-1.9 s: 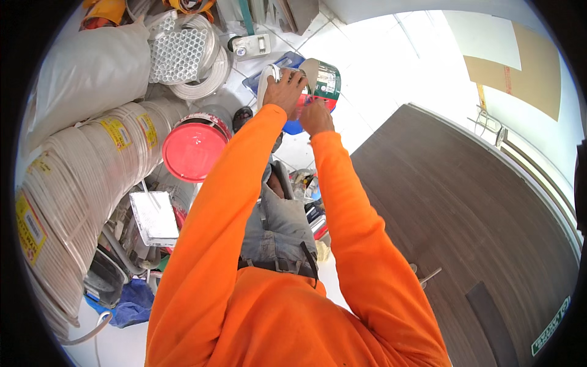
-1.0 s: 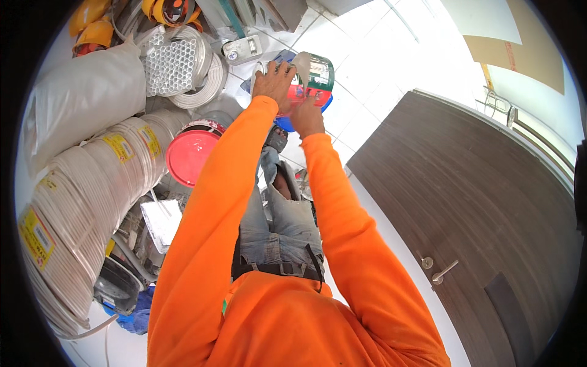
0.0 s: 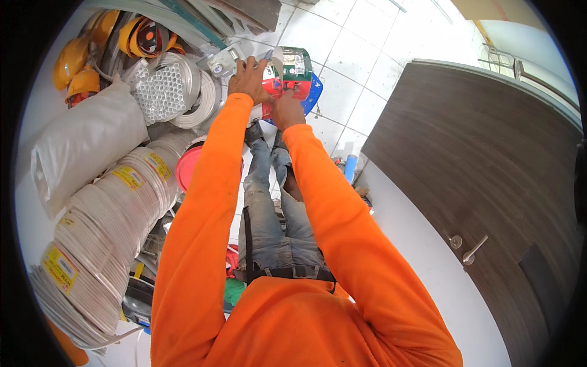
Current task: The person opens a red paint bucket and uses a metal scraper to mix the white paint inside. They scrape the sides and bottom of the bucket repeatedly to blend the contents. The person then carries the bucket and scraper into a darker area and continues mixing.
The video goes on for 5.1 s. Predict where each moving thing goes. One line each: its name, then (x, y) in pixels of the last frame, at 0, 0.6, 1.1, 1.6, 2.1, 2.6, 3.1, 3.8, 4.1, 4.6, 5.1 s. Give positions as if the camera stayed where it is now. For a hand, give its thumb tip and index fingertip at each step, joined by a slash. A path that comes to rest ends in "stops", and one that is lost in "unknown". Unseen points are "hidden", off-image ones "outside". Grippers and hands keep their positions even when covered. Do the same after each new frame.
red and white paint bucket top ring: (267, 85) (263, 88) (253, 88) (260, 91) (266, 87) (264, 82) (252, 83) (255, 84) stops
red utility knife: (283, 90) (282, 94) (276, 77) (280, 98) (284, 96) (285, 96) (283, 84) (290, 87) (289, 92) (293, 92) (289, 103)
left hand: (270, 102)/(264, 64) (269, 103)/(263, 66) (256, 78)/(251, 82) (248, 68)/(228, 69) (270, 105)/(262, 61) (278, 97)/(268, 67) (275, 94)/(273, 73) (276, 96)/(273, 78) (278, 102)/(274, 82) (282, 102)/(276, 76) (279, 107)/(275, 82)
right hand: (274, 105)/(286, 100) (277, 108)/(285, 105) (275, 89)/(284, 86) (283, 96)/(293, 95) (289, 90)/(298, 90) (287, 88)/(299, 86) (282, 93)/(292, 89) (282, 98)/(292, 94) (282, 107)/(294, 103) (286, 106)/(295, 100) (283, 117)/(296, 110)

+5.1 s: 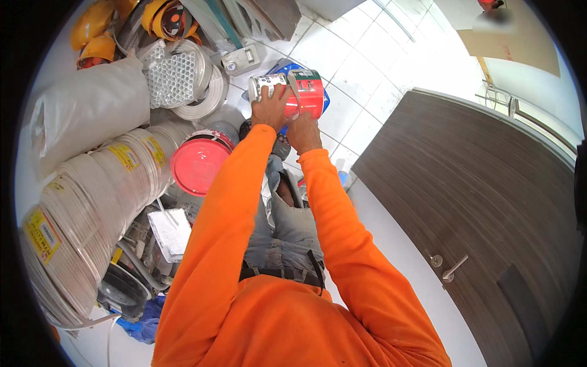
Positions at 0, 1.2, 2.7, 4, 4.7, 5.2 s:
red and green paint bucket bottom half: (309, 93) (310, 91) (303, 73) (346, 216) (344, 214) (317, 160)
red and white paint bucket top ring: (271, 91) (276, 90) (262, 100) (221, 142) (330, 187) (280, 179)
red utility knife: (298, 111) (292, 110) (289, 98) (349, 245) (351, 238) (287, 215)
left hand: (288, 114)/(289, 89) (286, 110)/(287, 79) (264, 89)/(240, 67) (217, 134)/(196, 115) (340, 199)/(327, 183) (310, 162)/(300, 153)
right hand: (290, 123)/(302, 119) (286, 118)/(299, 114) (290, 86)/(323, 75) (348, 239)/(344, 236) (352, 240)/(345, 232) (302, 215)/(298, 210)

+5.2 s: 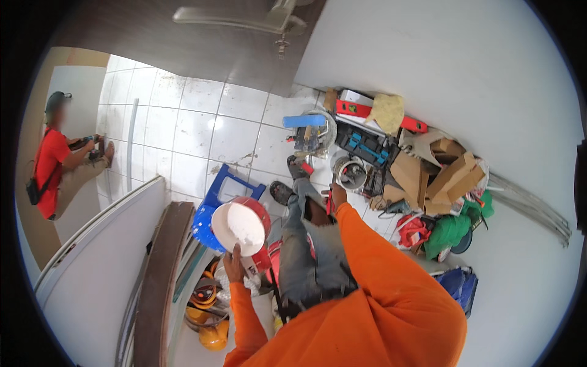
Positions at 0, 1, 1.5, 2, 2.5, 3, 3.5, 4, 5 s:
red and green paint bucket bottom half: (240, 226) (240, 195) (239, 211) (244, 205) (252, 195) (249, 201) (249, 195) (246, 189) (250, 198)
red and white paint bucket top ring: (256, 262) (281, 193) (284, 203) (287, 202) (297, 202) (307, 201) (295, 185) (296, 181) (297, 196)
red utility knife: (330, 199) (271, 211) (251, 222) (254, 213) (262, 206) (261, 205) (261, 197) (262, 192) (263, 207)
left hand: (236, 244)/(238, 243) (258, 204)/(267, 200) (259, 222)/(267, 215) (265, 217)/(274, 214) (268, 212)/(281, 212) (267, 212)/(281, 211) (269, 205)/(283, 204) (269, 199)/(281, 201) (269, 209)/(277, 208)
right hand: (331, 181)/(328, 182) (270, 207)/(271, 206) (256, 229)/(259, 221) (259, 222)/(265, 216) (267, 216)/(267, 209) (266, 214)/(265, 206) (266, 205)/(267, 198) (271, 204)/(269, 198) (283, 226)/(277, 218)

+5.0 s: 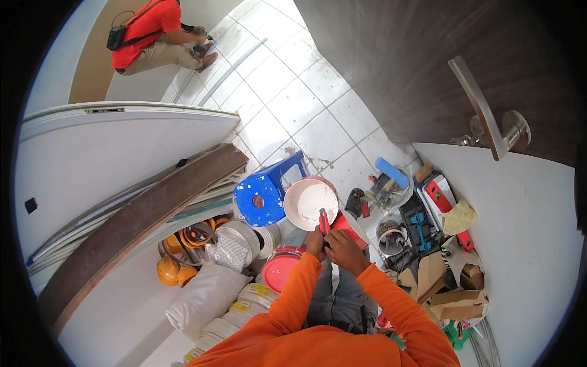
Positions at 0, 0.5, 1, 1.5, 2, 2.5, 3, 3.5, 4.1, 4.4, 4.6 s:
red and green paint bucket bottom half: (311, 203) (318, 201) (332, 205) (333, 206) (328, 200) (312, 199) (309, 199) (298, 185) (230, 175) (210, 152) (205, 126)
red and white paint bucket top ring: (349, 231) (356, 232) (368, 231) (364, 232) (334, 231) (327, 227) (326, 226) (332, 215) (286, 181) (257, 147) (245, 132)
red utility knife: (324, 223) (332, 221) (347, 227) (347, 228) (393, 219) hidden hidden hidden hidden hidden hidden
metal scraper: hidden hidden hidden hidden hidden (372, 205) (373, 210) (383, 227) (267, 173) (234, 146) (238, 119)
left hand: (320, 224)/(327, 228) (324, 223)/(333, 226) (339, 226)/(348, 230) (340, 226)/(347, 230) (325, 217)/(324, 219) (313, 216)/(316, 221) (311, 216)/(314, 219) (307, 208)/(312, 211) (252, 185)/(259, 186) (232, 161)/(235, 161) (221, 141)/(229, 141)
right hand: (327, 249)/(327, 240) (333, 249)/(334, 239) (347, 247)/(352, 242) (349, 245)/(356, 240) (394, 219)/(396, 222) (379, 209)/(374, 207) (380, 207)/(377, 206) (373, 236)/(377, 235) (277, 204)/(284, 179) (253, 172)/(250, 153) (253, 142)/(254, 121)

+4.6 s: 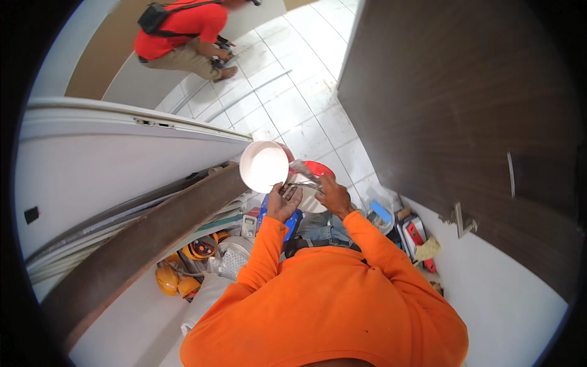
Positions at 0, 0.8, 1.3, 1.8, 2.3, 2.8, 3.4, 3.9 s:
red and green paint bucket bottom half: (265, 166) (233, 112) (208, 97) (177, 109) (170, 123) (131, 126) (120, 161) (120, 182)
red and white paint bucket top ring: (312, 185) (281, 88) (291, 49) (286, 54) hidden hidden hidden (121, 109)
metal scraper: (306, 173) (304, 69) (301, 39) (304, 49) hidden hidden hidden (126, 117)
left hand: (280, 183)/(286, 184) (235, 127)/(241, 131) (209, 104)/(216, 104) (176, 109)/(186, 113) (167, 122)/(177, 130) (130, 129)/(138, 130) (120, 163)/(125, 162) (119, 184)/(126, 183)
right hand: (317, 195)/(321, 179) (305, 90)/(309, 81) (307, 56)/(308, 45) (306, 64)/(309, 54) (240, 54)/(239, 48) (192, 71)/(191, 67) (152, 88)/(152, 86) (129, 112)/(128, 112)

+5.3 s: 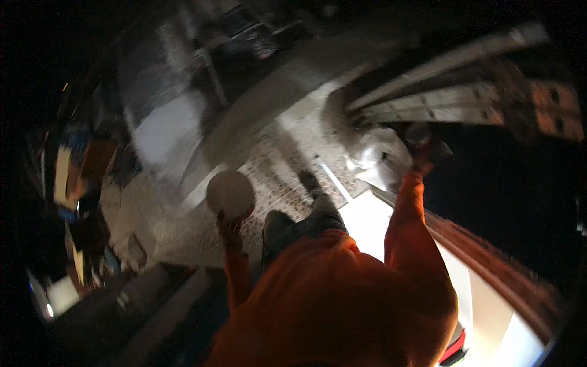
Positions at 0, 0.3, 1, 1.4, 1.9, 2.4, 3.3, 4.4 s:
red and green paint bucket bottom half: (230, 195) (216, 154) (158, 113) (158, 108) (161, 88) (163, 76) (152, 74) (148, 57)
metal scraper: (440, 151) (347, 166) (149, 135) (145, 118) (145, 99) (158, 82) (174, 60) (155, 71)
left hand: (224, 217)/(223, 211) (198, 168)/(194, 161) (141, 133)/(146, 120) (142, 127)/(146, 114) (143, 103)/(144, 95) (149, 89)/(148, 86) (138, 84)/(135, 80) (147, 75)/(131, 75)
right hand: (419, 154)/(431, 152) (349, 161)/(350, 153) (162, 152)/(153, 139) (153, 139)/(149, 120) (152, 116)/(155, 104) (163, 96)/(166, 89) (173, 67)/(179, 59) (166, 82)/(164, 71)

